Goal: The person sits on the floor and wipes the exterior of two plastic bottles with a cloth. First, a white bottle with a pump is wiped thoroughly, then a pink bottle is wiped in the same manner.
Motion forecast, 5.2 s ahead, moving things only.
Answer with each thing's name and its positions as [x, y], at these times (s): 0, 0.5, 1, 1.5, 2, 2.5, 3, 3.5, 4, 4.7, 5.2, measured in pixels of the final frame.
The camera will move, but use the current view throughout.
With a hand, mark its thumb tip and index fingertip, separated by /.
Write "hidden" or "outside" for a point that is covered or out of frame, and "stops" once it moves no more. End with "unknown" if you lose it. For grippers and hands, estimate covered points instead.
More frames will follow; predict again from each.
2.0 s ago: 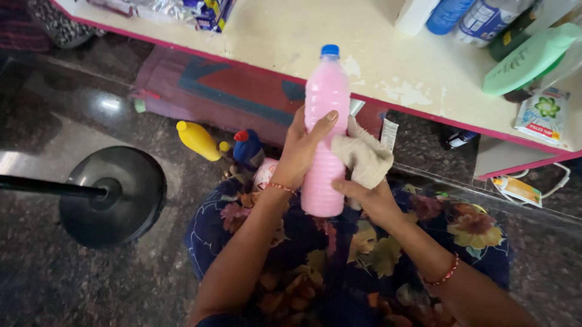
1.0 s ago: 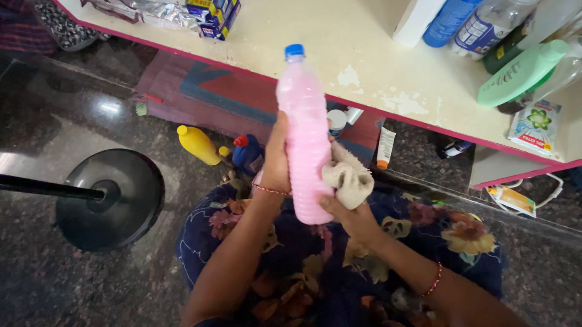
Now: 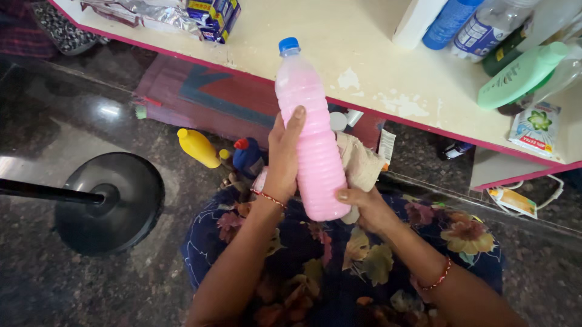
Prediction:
pink plastic bottle with blue cap: [311, 134] [350, 172] [318, 138] [338, 145] [332, 142] [358, 172] [319, 139] [351, 163] [326, 130] [354, 172] [311, 133]
beige cloth: [360, 166] [403, 122] [363, 167] [377, 144] [336, 189] [417, 128] [364, 170] [398, 137] [374, 174] [404, 140] [362, 170]
left hand: [297, 109]/[305, 107] [356, 151]/[354, 132] [294, 122]/[327, 115] [349, 142]/[327, 111] [328, 137]/[331, 122] [355, 155]/[363, 144] [288, 119]/[330, 117] [360, 151]/[357, 133] [310, 113]/[316, 94] [352, 155]/[359, 152] [279, 110]/[330, 109]
right hand: [338, 193]/[335, 165] [379, 130]/[383, 114] [343, 190]/[335, 178] [351, 155]/[356, 137] [330, 200]/[349, 164] [395, 139]/[394, 137] [343, 190]/[339, 173] [372, 147]/[374, 137] [353, 197]/[335, 176] [372, 144]/[389, 121] [336, 196]/[336, 167]

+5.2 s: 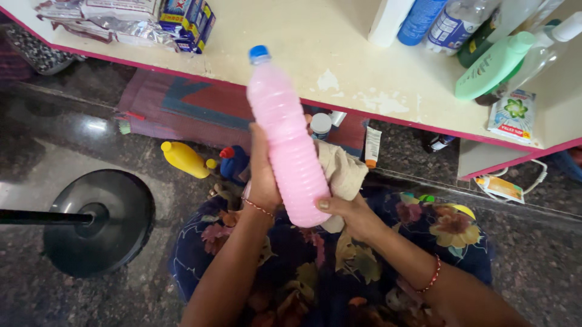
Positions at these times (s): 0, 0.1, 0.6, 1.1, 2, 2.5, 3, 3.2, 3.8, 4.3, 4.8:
pink plastic bottle with blue cap: [288, 142] [295, 141] [338, 186] [296, 150] [313, 151] [308, 150] [281, 135] [286, 141] [324, 162] [334, 180] [351, 197]
beige cloth: [343, 174] [345, 175] [385, 117] [314, 211] [351, 169] [353, 169] [339, 183] [319, 181] [341, 175] [368, 147] [415, 121]
left hand: [252, 123]/[303, 118] [294, 133]/[290, 118] [342, 173]/[343, 156] [272, 137]/[299, 135] [308, 151]/[307, 130] [305, 147]/[296, 124] [281, 131]/[266, 114] [277, 133]/[274, 116] [325, 155]/[321, 134] [328, 163]/[338, 148] [340, 170]/[358, 173]
right hand: [319, 202]/[318, 172] [317, 203]/[315, 174] [363, 131]/[363, 119] [300, 231]/[307, 192] [342, 172]/[329, 165] [343, 181]/[341, 151] [315, 207]/[318, 162] [299, 206]/[314, 154] [318, 190]/[328, 156] [340, 166]/[371, 123] [390, 130]/[369, 124]

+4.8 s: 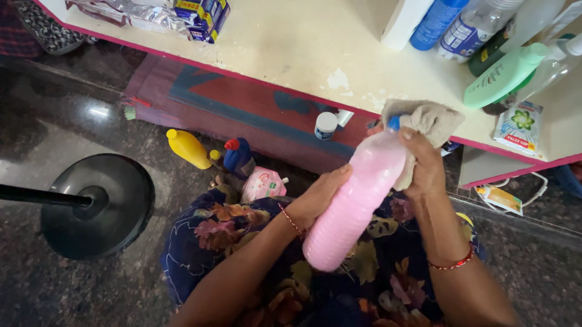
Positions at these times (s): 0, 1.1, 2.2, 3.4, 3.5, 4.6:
pink plastic bottle with blue cap: [356, 196] [325, 176] [329, 176] [330, 178] [336, 178] [294, 148]
beige cloth: [426, 124] [346, 142] [364, 164] [374, 135] [384, 121] [306, 214]
left hand: [348, 168]/[365, 173] [312, 153]/[325, 161] [329, 168]/[327, 156] [332, 164]/[329, 144] [339, 163]/[338, 145] [273, 138]/[295, 138]
right hand: [401, 131]/[380, 125] [324, 157]/[343, 118] [336, 172]/[361, 133] [346, 142]/[357, 122] [357, 135]/[367, 112] [296, 236]/[303, 200]

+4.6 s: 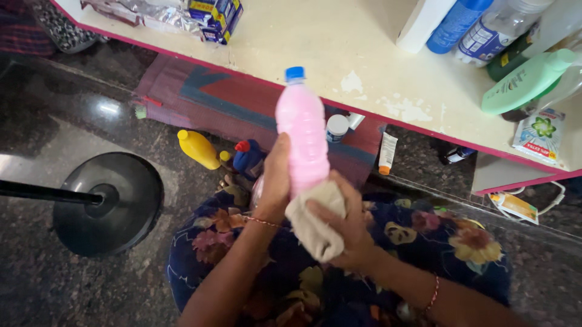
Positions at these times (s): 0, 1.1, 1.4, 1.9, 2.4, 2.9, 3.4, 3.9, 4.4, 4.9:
pink plastic bottle with blue cap: [305, 150] [299, 156] [307, 164] [324, 174] [337, 188] [317, 160] [319, 159] [314, 168] stops
beige cloth: [316, 219] [350, 187] [340, 185] [351, 159] [369, 139] [358, 170] [355, 177] stops
left hand: [284, 139]/[306, 139] [277, 133]/[309, 124] [305, 141]/[302, 128] [313, 146]/[321, 140] [326, 157]/[337, 154] [296, 136]/[310, 126] [299, 138]/[311, 126] [294, 136]/[309, 139] [301, 139]/[313, 137] [301, 138]/[314, 136]
right hand: [304, 241]/[314, 205] [323, 208]/[320, 185] [321, 203]/[333, 160] [331, 173]/[347, 141] [347, 154]/[379, 115] [355, 164]/[337, 161] [349, 167]/[326, 167] [348, 170]/[326, 167] [350, 170]/[329, 169] [351, 170]/[331, 166]

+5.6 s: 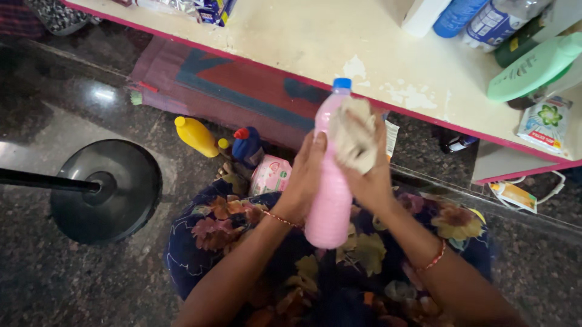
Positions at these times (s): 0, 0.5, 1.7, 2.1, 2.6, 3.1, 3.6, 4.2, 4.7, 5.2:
pink plastic bottle with blue cap: [333, 167] [293, 140] [300, 141] [342, 160] [335, 153] [328, 121] [319, 131] [311, 126] [344, 169] [327, 156]
beige cloth: [356, 136] [306, 207] [328, 167] [387, 124] [363, 131] [378, 147] [335, 167] [317, 201] [375, 112] [336, 167]
left hand: [319, 133]/[320, 128] [268, 118]/[287, 115] [291, 124]/[296, 122] [338, 144]/[343, 134] [328, 131]/[339, 130] [304, 100]/[331, 103] [317, 124]/[323, 120] [293, 120]/[307, 124] [331, 148]/[350, 156] [307, 137]/[338, 146]
right hand: [339, 159]/[357, 113] [299, 231]/[294, 196] [312, 192]/[326, 149] [364, 135]/[363, 123] [340, 146]/[371, 108] [356, 164]/[359, 140] [319, 194]/[336, 150] [313, 210]/[327, 173] [357, 128]/[388, 93] [319, 187]/[332, 153]

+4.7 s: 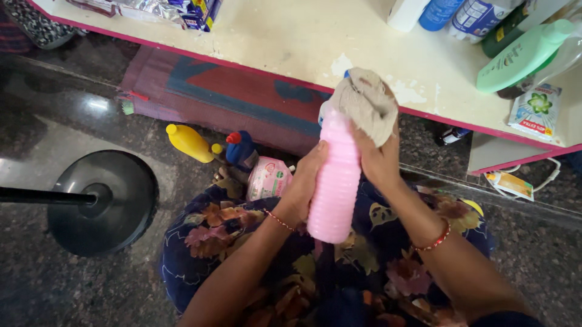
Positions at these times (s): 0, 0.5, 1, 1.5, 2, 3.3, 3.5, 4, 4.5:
pink plastic bottle with blue cap: [338, 163] [321, 151] [309, 136] [338, 156] [331, 149] [344, 167] [313, 136] [300, 134] [336, 160]
beige cloth: [365, 104] [329, 162] [314, 207] [365, 123] [347, 139] [386, 97] [328, 168] [344, 159] [388, 115]
left hand: [324, 143]/[344, 150] [300, 133]/[332, 141] [289, 132]/[310, 131] [321, 144]/[337, 147] [313, 139]/[330, 135] [340, 151]/[349, 145] [294, 125]/[312, 124] [270, 120]/[306, 112] [340, 148]/[335, 137]
right hand: [348, 122]/[377, 85] [314, 182]/[324, 148] [305, 224]/[305, 188] [343, 138]/[366, 110] [327, 164]/[345, 128] [367, 113]/[368, 100] [319, 187]/[333, 148] [317, 190]/[319, 161] [359, 134]/[357, 125]

